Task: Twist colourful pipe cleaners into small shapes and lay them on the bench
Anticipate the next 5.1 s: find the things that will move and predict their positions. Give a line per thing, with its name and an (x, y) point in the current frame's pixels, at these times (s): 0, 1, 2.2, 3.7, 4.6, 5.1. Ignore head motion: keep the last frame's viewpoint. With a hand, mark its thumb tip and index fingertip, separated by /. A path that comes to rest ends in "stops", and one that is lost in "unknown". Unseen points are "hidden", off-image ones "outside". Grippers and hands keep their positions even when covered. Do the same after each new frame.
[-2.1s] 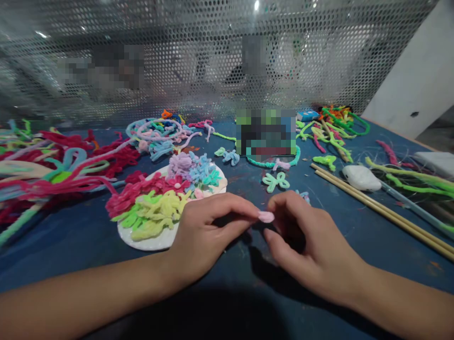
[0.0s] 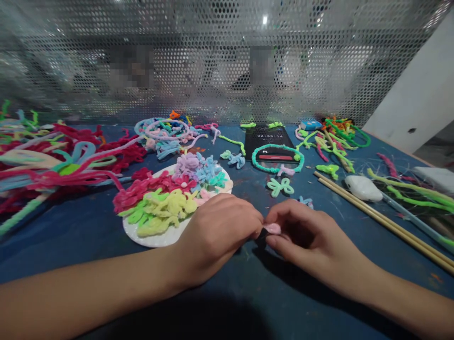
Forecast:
small pale pink pipe cleaner twist: (272, 229) (281, 252) (284, 254) (283, 245) (282, 239) (286, 237)
left hand: (253, 229)/(259, 244) (265, 249)/(266, 267) (273, 254)/(261, 268) (267, 244)/(257, 259) (266, 236)/(270, 244) (275, 239)/(264, 237)
right hand: (268, 232)/(264, 233) (307, 251)/(292, 263) (309, 250)/(287, 256) (289, 232)/(290, 245) (297, 235)/(297, 243) (300, 234)/(304, 240)

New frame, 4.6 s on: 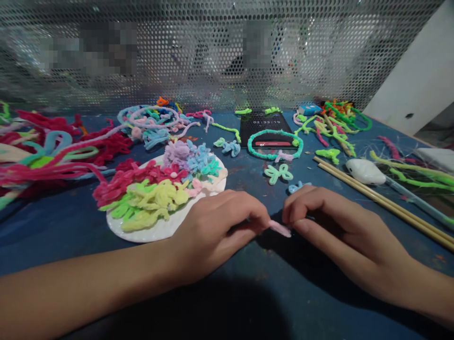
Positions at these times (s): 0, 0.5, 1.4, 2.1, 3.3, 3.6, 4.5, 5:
small pale pink pipe cleaner twist: (279, 229) (284, 226) (271, 220) (267, 212) (268, 217) (282, 239) (300, 308) (301, 291)
left hand: (262, 225)/(266, 234) (272, 228)/(259, 227) (260, 223)/(264, 226) (275, 214)/(261, 218) (265, 218)/(263, 222) (266, 238)/(278, 247) (281, 292)/(284, 331) (287, 283)/(290, 295)
right hand: (296, 223)/(296, 232) (300, 222)/(305, 228) (286, 218)/(285, 229) (309, 192)/(306, 203) (295, 204)/(292, 211) (331, 208)/(330, 215) (352, 321)/(303, 310) (316, 278)/(301, 299)

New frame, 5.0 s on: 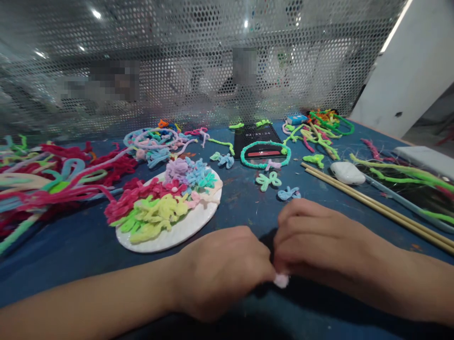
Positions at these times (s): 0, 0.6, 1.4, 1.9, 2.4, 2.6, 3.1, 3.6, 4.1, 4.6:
small pale pink pipe cleaner twist: (281, 280) (266, 253) (259, 262) (260, 253) (263, 248) (263, 248) (262, 248) (264, 226) (268, 227) (263, 229)
left hand: (270, 274)/(275, 287) (273, 247)/(265, 242) (271, 248)/(281, 258) (269, 240)/(277, 250) (269, 236)/(249, 236) (272, 236)/(250, 238) (268, 234)/(248, 237) (263, 220)/(255, 216) (265, 222)/(253, 217) (256, 225)/(247, 224)
right hand: (286, 265)/(281, 287) (275, 243)/(278, 231) (270, 241)/(269, 232) (278, 213)/(270, 214) (272, 223)/(272, 235) (271, 229)/(273, 243) (268, 249)/(268, 250) (271, 234)/(272, 218) (274, 222)/(276, 227) (277, 224)/(274, 219)

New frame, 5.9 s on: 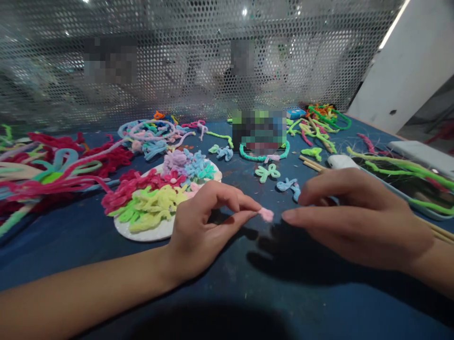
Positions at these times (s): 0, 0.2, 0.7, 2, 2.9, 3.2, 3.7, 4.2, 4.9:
small pale pink pipe cleaner twist: (265, 214) (268, 219) (269, 224) (273, 228) (267, 221) (265, 214) (266, 206) (268, 191) (270, 211)
left hand: (255, 214)/(238, 215) (255, 218)/(240, 220) (260, 225)/(242, 228) (263, 227)/(247, 225) (259, 218)/(239, 209) (258, 213)/(242, 209) (257, 218)/(258, 227) (245, 193)/(245, 201) (264, 245)/(277, 268)
right hand: (297, 220)/(284, 227) (290, 271)/(282, 272) (289, 221)/(284, 218) (293, 234)/(281, 228) (282, 227)/(267, 233) (275, 217)/(268, 224) (282, 207)/(274, 214) (288, 190)/(282, 196) (292, 215)/(297, 220)

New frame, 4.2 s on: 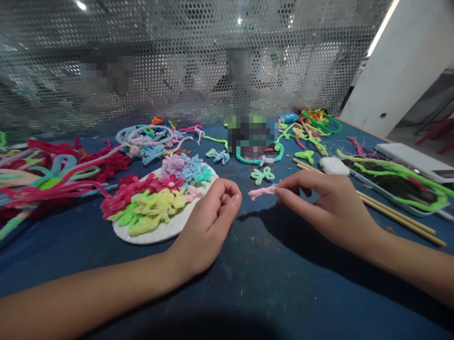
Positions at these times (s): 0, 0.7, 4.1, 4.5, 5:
small pale pink pipe cleaner twist: (262, 193) (265, 211) (259, 189) stops
light blue pipe cleaner bow: (280, 187) (280, 187) (280, 187) (280, 187) (243, 159)
left hand: (240, 194)/(240, 203) (257, 242)/(270, 263) (274, 279)/(270, 282) (271, 272)/(271, 287) (271, 274)/(277, 292)
right hand: (280, 191)/(275, 197) (285, 215)/(289, 219) (251, 123)/(253, 121) (250, 139)/(250, 139) (254, 167)/(254, 166)

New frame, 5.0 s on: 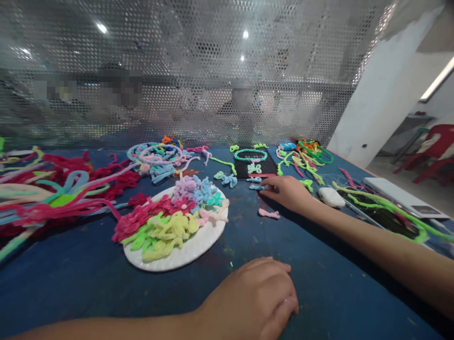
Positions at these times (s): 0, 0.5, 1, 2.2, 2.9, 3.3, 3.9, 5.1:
small pale pink pipe cleaner twist: (269, 214) (269, 214) (265, 207) (250, 200) stops
left hand: (293, 303)/(298, 323) (293, 303)/(300, 324) (293, 303)/(299, 324) (237, 238)/(242, 248) outside outside/(253, 285) (255, 304)/(258, 332) (256, 301)/(260, 248)
right hand: (263, 191)/(262, 190) (262, 184)/(262, 183) (271, 207)/(271, 210) (288, 224)/(285, 229) (302, 191)/(304, 200) (323, 295)/(347, 305) (276, 248)/(301, 307) (266, 284)/(254, 280)

